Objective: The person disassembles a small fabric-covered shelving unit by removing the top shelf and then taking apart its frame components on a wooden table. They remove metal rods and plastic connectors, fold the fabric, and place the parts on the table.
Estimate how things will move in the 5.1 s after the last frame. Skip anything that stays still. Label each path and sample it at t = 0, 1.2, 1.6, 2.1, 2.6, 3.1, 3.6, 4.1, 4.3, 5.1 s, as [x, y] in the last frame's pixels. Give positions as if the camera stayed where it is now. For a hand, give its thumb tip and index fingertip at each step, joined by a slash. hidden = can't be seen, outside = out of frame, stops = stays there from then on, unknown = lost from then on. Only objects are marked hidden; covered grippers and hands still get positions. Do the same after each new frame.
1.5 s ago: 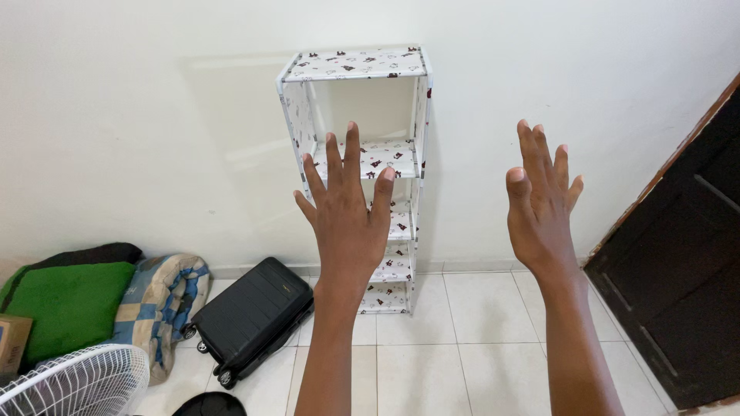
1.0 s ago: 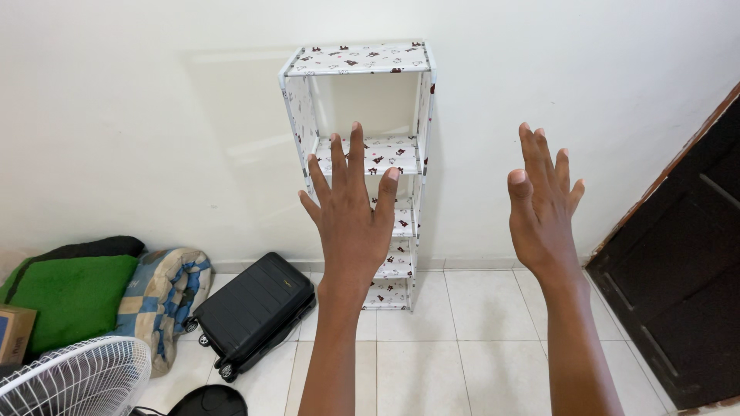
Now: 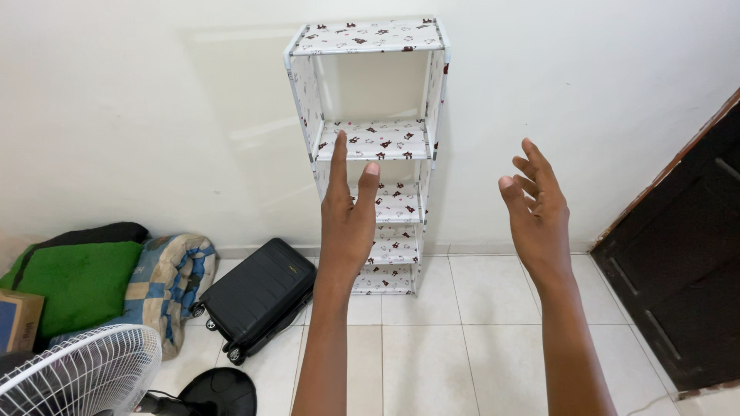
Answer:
fabric-covered shelving unit: [386, 179] [386, 179] [384, 165] [378, 162] [379, 168] [372, 153] [371, 156] [367, 148] [364, 147] [383, 172]
bear-print fabric shelf cover: [369, 37] [369, 37] [385, 36] [383, 45] [379, 47] [374, 41] [385, 48] [382, 38] [396, 46] [439, 90]
white plastic connector bar: [295, 40] [295, 40] [306, 36] [304, 43] [310, 54] [311, 48] [317, 51] [314, 52] [316, 61] [351, 114]
metal rod frame with white connector: [441, 32] [441, 32] [454, 29] [449, 40] [427, 38] [418, 32] [433, 37] [429, 27] [443, 36] [484, 69]
left hand: [375, 162]/[342, 133] [309, 119]/[268, 122] [311, 112]/[312, 112] [319, 95]/[309, 89] [326, 101]/[330, 110] [327, 101]/[322, 92] [330, 104]/[328, 108] [319, 102]/[321, 98] [294, 81]/[300, 77] [339, 82]/[344, 81]
right hand: [503, 174]/[528, 142] [442, 109]/[455, 102] [468, 113]/[472, 120] [465, 106]/[508, 81] [327, 93]/[309, 76] [315, 91]/[321, 89] [322, 96]/[333, 95] [311, 70]/[312, 72] [329, 42]/[331, 45] [337, 74]/[351, 77]

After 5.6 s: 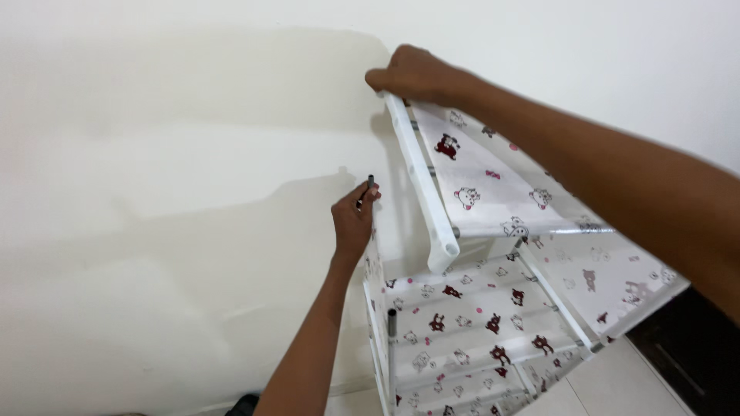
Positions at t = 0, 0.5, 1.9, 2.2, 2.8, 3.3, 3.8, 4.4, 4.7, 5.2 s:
fabric-covered shelving unit: [476, 347] [515, 352] [589, 358] [599, 356] [553, 347] [525, 328] [509, 328] [518, 331] [513, 335] [504, 337]
bear-print fabric shelf cover: [526, 185] [548, 205] [503, 194] [523, 200] [503, 215] [444, 227] [435, 214] [435, 232] [429, 216] [449, 217]
white plastic connector bar: [421, 173] [414, 230] [436, 234] [466, 251] [406, 245] [360, 256] [359, 222] [355, 285] [333, 240] [367, 247]
metal rod frame with white connector: [648, 183] [651, 178] [618, 147] [629, 139] [611, 174] [566, 187] [539, 201] [555, 193] [555, 200] [562, 194]
left hand: [375, 191]/[374, 186] [393, 154]/[388, 126] [680, 194]/[691, 201] [689, 189]/[703, 196] [617, 126]/[582, 116] [573, 126]/[542, 134] [545, 135]/[525, 137] [531, 135]/[518, 139] [536, 140]/[523, 137] [547, 123]/[533, 125]
right hand: [381, 89]/[401, 105] [392, 148]/[399, 146] [678, 239]/[687, 257] [677, 237]/[686, 256] [653, 165]/[641, 177] [553, 151]/[541, 146] [533, 151]/[531, 160] [536, 159]/[533, 161] [531, 159]/[530, 162] [506, 145]/[495, 155]

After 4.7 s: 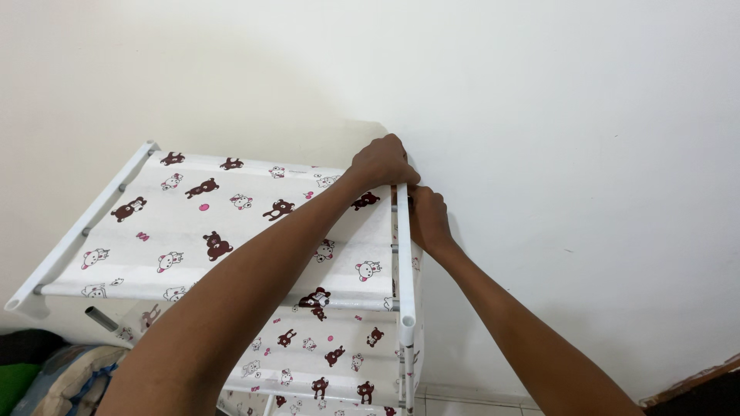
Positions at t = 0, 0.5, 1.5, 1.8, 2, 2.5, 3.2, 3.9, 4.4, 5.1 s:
bear-print fabric shelf cover: [237, 229] [251, 235] [214, 193] [255, 236] [251, 235] [284, 242] [368, 259] outside hidden hidden
white plastic connector bar: [83, 225] [111, 240] [56, 181] [114, 253] [106, 246] [133, 264] [202, 219] outside hidden hidden
metal rod frame with white connector: [400, 250] [402, 245] [382, 216] [406, 229] [409, 234] [434, 230] [559, 347] hidden hidden hidden
left hand: [408, 181]/[395, 175] [411, 166]/[401, 165] [392, 127]/[379, 128] [403, 151]/[394, 152] [405, 154]/[395, 152] [421, 127]/[402, 124] [188, 246]/[220, 239] outside unknown
right hand: [401, 200]/[403, 203] [390, 179]/[391, 187] [391, 187]/[404, 215] [396, 200]/[387, 203] [403, 186]/[407, 179] [408, 186]/[396, 187] [588, 283]/[559, 282] unknown

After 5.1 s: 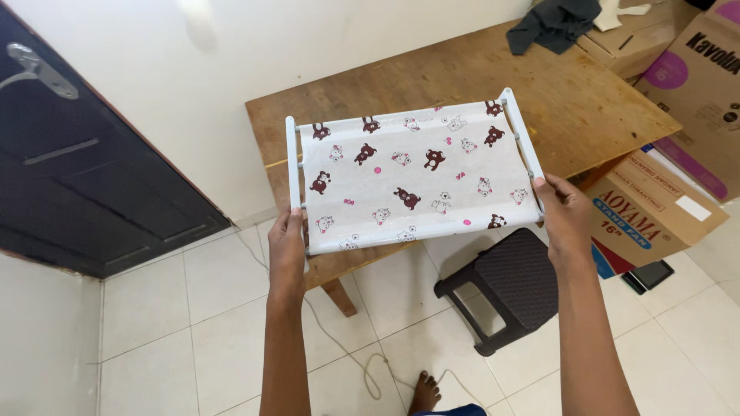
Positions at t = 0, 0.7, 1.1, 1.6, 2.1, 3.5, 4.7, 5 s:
bear-print fabric shelf cover: [414, 176] [450, 145] [449, 143] [441, 146] [438, 144] [465, 134] [457, 144] [458, 139]
white plastic connector bar: [294, 185] [365, 150] [378, 151] [382, 164] [385, 162] [404, 162] [401, 175] [403, 167]
metal rod frame with white connector: [523, 150] [534, 128] [517, 129] [495, 123] [489, 117] [517, 107] [503, 118] [503, 113]
left hand: [295, 209]/[302, 200] [368, 164]/[369, 165] [382, 161]/[380, 164] [389, 176]/[384, 173] [384, 168]/[368, 171] [404, 117]/[397, 124] [397, 158]/[396, 160] [398, 149]/[397, 152]
right hand: [537, 181]/[533, 176] [541, 157]/[537, 149] [523, 157]/[522, 147] [505, 145]/[505, 136] [481, 135]/[487, 118] [410, 119]/[410, 122] [406, 152]/[404, 148] [406, 149]/[401, 146]

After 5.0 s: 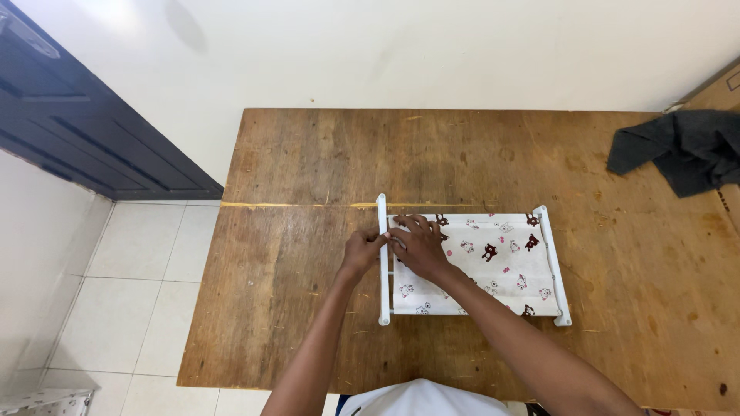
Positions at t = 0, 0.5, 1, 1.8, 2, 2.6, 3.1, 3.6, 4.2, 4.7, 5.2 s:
bear-print fabric shelf cover: [469, 262] [470, 264] [467, 260] [471, 257] [469, 256] [470, 256] [463, 233] [466, 233] [467, 232] [474, 234] [486, 234]
white plastic connector bar: [384, 260] [382, 257] [381, 255] [385, 235] [383, 234] [384, 238] [380, 224] [383, 221] [382, 220] [393, 214] [339, 213]
metal rod frame with white connector: [550, 263] [547, 267] [544, 263] [553, 272] [552, 272] [550, 267] [538, 231] [542, 232] [545, 236] [553, 236] [566, 243]
left hand: [387, 236]/[389, 236] [391, 234]/[393, 233] [393, 232]/[395, 228] [381, 246]/[382, 235] [381, 245]/[381, 235] [388, 252]/[389, 253] [396, 231]/[397, 233] [395, 232]/[385, 233] [377, 264]/[380, 250] [395, 265]/[394, 260] [390, 266]/[380, 267]
right hand: [392, 244]/[390, 236] [396, 238]/[392, 234] [398, 239]/[392, 231] [393, 234]/[391, 216] [390, 260]/[387, 247] [394, 257]/[388, 247] [395, 244]/[391, 234] [397, 244]/[393, 236] [393, 268]/[392, 254] [400, 271]/[396, 257] [409, 262]/[405, 248]

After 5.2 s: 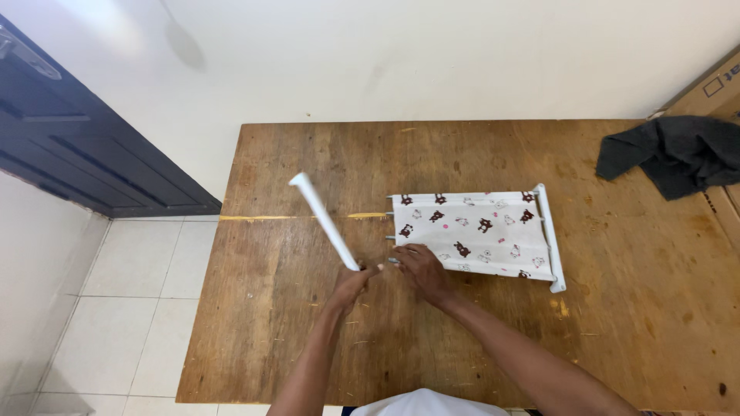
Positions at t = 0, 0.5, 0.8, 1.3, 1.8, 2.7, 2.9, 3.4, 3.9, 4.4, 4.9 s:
bear-print fabric shelf cover: [469, 233] [468, 240] [462, 235] [462, 235] [462, 235] [462, 235] [452, 230] [456, 247] [369, 249] [295, 205] [465, 160]
white plastic connector bar: [326, 223] [355, 234] [334, 228] [294, 166] [299, 155] [298, 149] stops
metal rod frame with white connector: [547, 237] [546, 246] [542, 238] [542, 238] [542, 238] [542, 238] [533, 226] [535, 241] [500, 246] [489, 247] [489, 247]
left hand: [379, 271]/[370, 273] [354, 274]/[343, 271] [310, 255]/[312, 240] [249, 169]/[251, 160] [260, 158]/[261, 152] [374, 228]/[372, 223] [383, 227]/[380, 225] [383, 244]/[376, 248] [293, 242]/[289, 246] [214, 201]/[214, 197] [384, 141]/[387, 140]
right hand: [397, 266]/[392, 252] [384, 271]/[390, 253] [376, 202]/[378, 200] [349, 166]/[353, 174] [345, 152]/[350, 157] [512, 224]/[515, 219] [530, 242]/[541, 233] [551, 249]/[554, 242] [564, 255]/[567, 250] [529, 235]/[540, 222] [512, 185]/[515, 186]

